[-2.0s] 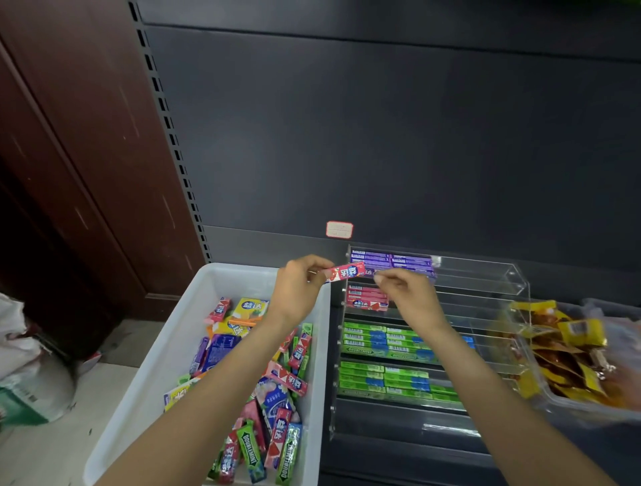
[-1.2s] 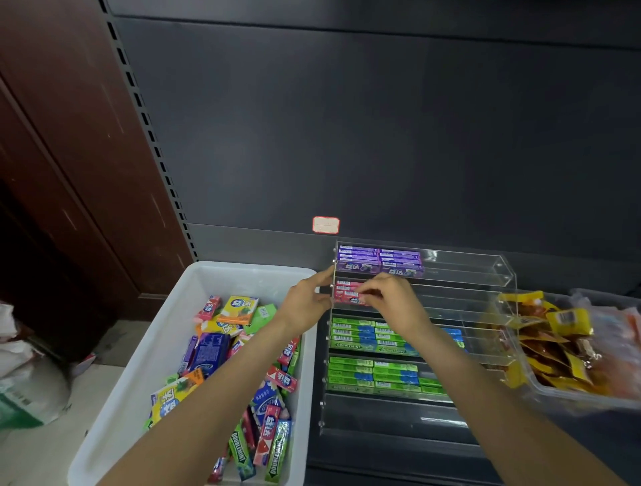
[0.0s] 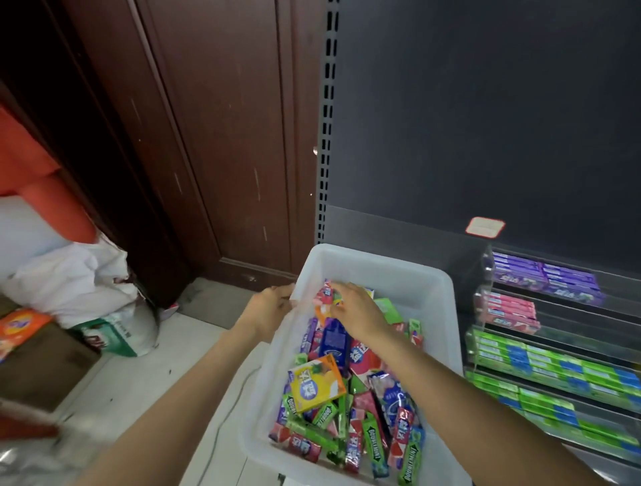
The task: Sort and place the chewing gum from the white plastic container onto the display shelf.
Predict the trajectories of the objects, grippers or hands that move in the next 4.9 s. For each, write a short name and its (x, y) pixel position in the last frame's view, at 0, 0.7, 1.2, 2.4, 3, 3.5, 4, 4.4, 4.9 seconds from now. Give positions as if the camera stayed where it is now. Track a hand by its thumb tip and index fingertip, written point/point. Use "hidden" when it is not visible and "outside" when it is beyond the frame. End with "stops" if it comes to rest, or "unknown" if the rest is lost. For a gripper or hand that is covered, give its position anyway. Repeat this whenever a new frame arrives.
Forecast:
pink gum stick pack: (324, 295) (317, 291) (302, 271) (362, 264) (523, 278) (533, 292) (566, 300) (562, 319) (549, 319)
pink gum stick pack: hidden hidden (318, 293) (396, 273) (565, 316) (549, 315) hidden hidden hidden
left hand: (295, 299)/(301, 284) (294, 298)/(295, 277) (302, 280)/(300, 276) (359, 272)/(363, 271) (523, 283)/(520, 282) (533, 298)/(528, 292) (574, 308)/(573, 310) (538, 332)/(538, 297) (535, 325)/(535, 299)
right hand: (329, 302)/(329, 278) (324, 282)/(324, 274) (326, 284)/(326, 271) (403, 284)/(406, 273) (586, 321)/(584, 311) (576, 318)/(571, 309) (576, 317)/(569, 303) (589, 325)/(579, 310) (565, 319)/(562, 313)

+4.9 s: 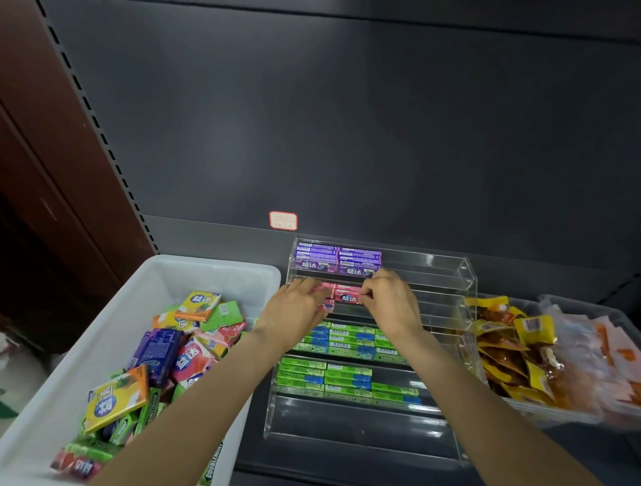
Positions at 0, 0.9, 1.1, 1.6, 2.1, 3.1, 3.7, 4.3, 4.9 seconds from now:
pink gum stick pack: (253, 345) (253, 345) (254, 345) (257, 338) (213, 317) (173, 327) (277, 286) (330, 271) (322, 276)
pink gum stick pack: (236, 376) (236, 376) (236, 376) (236, 376) (236, 376) (211, 337) (307, 311) (364, 298) (355, 299)
left hand: (328, 302)/(333, 278) (239, 357)/(245, 330) (243, 361)/(250, 321) (239, 352)/(248, 331) (181, 330)/(190, 320) (147, 339)/(157, 322) (254, 294)/(255, 280) (322, 273)/(321, 260) (314, 279)/(315, 265)
right hand: (357, 293)/(358, 288) (241, 347)/(253, 308) (241, 353)/(251, 312) (244, 356)/(256, 314) (225, 347)/(228, 317) (215, 343)/(212, 340) (318, 321)/(315, 309) (381, 297)/(377, 288) (368, 298)/(366, 297)

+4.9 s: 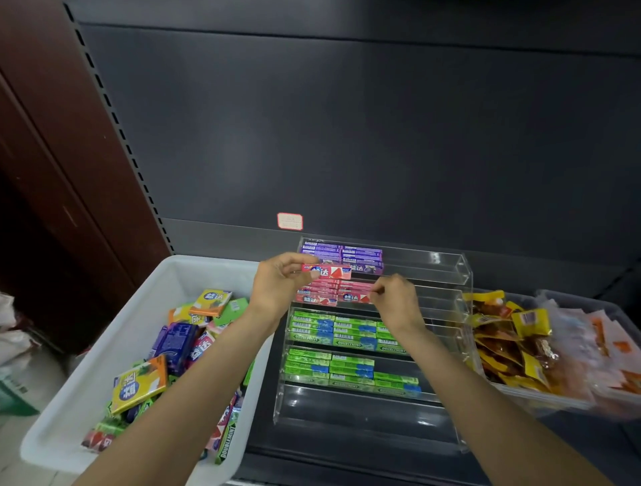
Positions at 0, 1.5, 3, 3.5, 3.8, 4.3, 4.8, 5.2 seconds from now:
pink gum stick pack: (327, 272) (363, 299) (359, 303) stops
green gum stick pack: hidden hidden hidden (164, 408) (164, 408) (197, 363) (238, 362) (258, 371)
green and blue Doublemint gum pack: (194, 431) (194, 431) (194, 431) (194, 431) (194, 431) (194, 431) (199, 424) (209, 383)
left hand: (319, 273)/(320, 260) (334, 310)/(346, 280) (269, 306)/(268, 293) (105, 364)/(116, 328) (99, 368)/(110, 329) (118, 367)/(130, 340) (194, 429)/(208, 396) (208, 382)/(207, 374)
right hand: (370, 294)/(368, 292) (375, 297)/(372, 286) (297, 306)/(292, 292) (151, 368)/(162, 329) (138, 413)/(173, 353) (177, 378)/(185, 348) (225, 370)/(229, 356) (252, 365)/(253, 352)

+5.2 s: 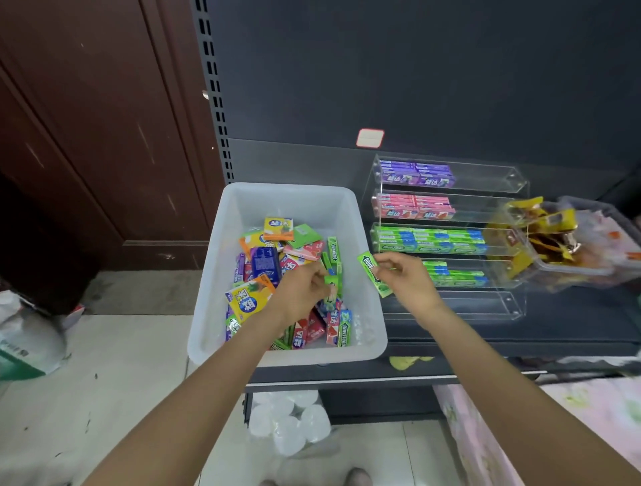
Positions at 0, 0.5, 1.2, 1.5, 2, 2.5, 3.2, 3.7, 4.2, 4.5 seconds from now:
green gum stick pack: (375, 274) (463, 269) (470, 272) (473, 271) (504, 270) (504, 270) (504, 270) hidden hidden hidden
green and blue Doublemint gum pack: (330, 290) (431, 248) (451, 241) (455, 242) (481, 250) (479, 263) (459, 265) (463, 265) stops
left hand: (332, 287)/(327, 282) (433, 241)/(428, 228) (449, 236)/(448, 226) (452, 236)/(448, 227) (476, 252)/(470, 241) (458, 284)/(457, 260) (457, 286)/(456, 261) (441, 259)/(434, 243) (276, 282)/(272, 255) (279, 296)/(269, 258)
right hand: (373, 268)/(368, 259) (464, 274)/(462, 258) (482, 268)/(466, 265) (478, 269)/(463, 264) (495, 256)/(488, 245) (492, 268)/(488, 257) (479, 275)/(473, 268) (455, 254)/(445, 246) (319, 271)/(306, 247) (297, 288)/(302, 256)

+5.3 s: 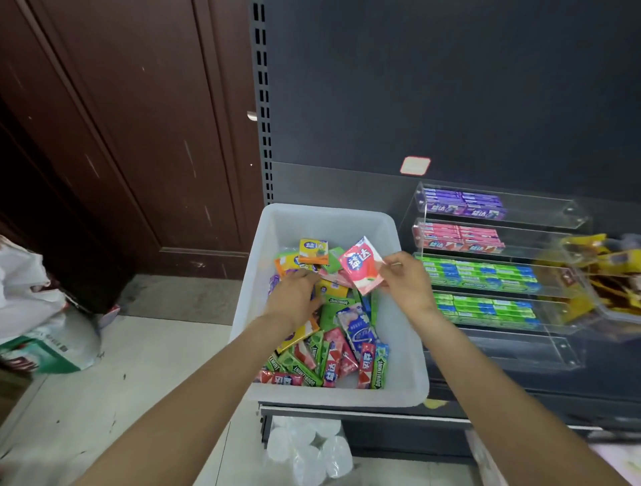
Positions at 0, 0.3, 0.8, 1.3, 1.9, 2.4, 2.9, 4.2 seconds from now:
flat pink gum box: (363, 265) (386, 251) (387, 240) (432, 241) (583, 254) (592, 189) (571, 198) (604, 186)
flat pink gum box: (335, 278) (346, 276) (353, 264) (384, 232) (510, 233) (528, 196) (529, 191) (573, 190)
left hand: (323, 294)/(321, 273) (337, 282)/(344, 261) (348, 251)/(353, 249) (376, 219)/(377, 221) (525, 228)/(523, 216) (560, 189)/(551, 177) (565, 184)/(554, 171) (561, 191)/(562, 167)
right hand: (378, 264)/(379, 264) (401, 249)/(401, 251) (401, 237)/(402, 239) (430, 258)/(449, 213) (596, 253)/(611, 244) (608, 185)/(612, 177) (582, 201)/(589, 186) (625, 174)/(630, 163)

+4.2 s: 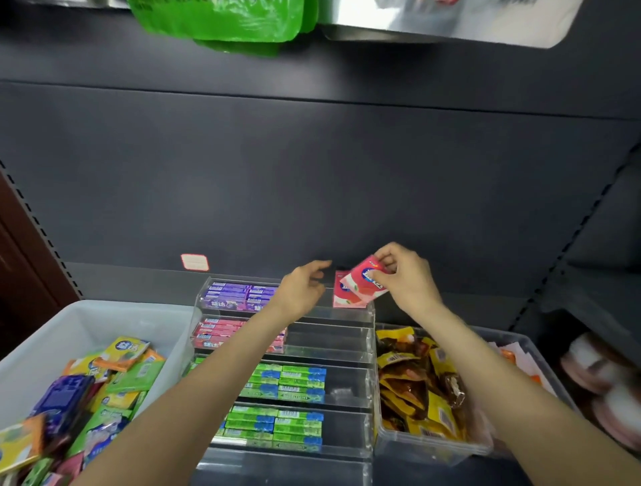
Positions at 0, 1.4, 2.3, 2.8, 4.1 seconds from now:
flat pink gum box: (368, 280) (351, 293) (374, 288) stops
flat yellow gum box: (20, 444) (20, 444) (20, 444) outside outside
left hand: (320, 286)/(329, 261) (341, 281)/(340, 265) (99, 361)/(104, 353) outside outside
right hand: (367, 268)/(374, 257) (357, 285)/(362, 267) (157, 369)/(148, 357) outside/(30, 407) outside/(39, 454)

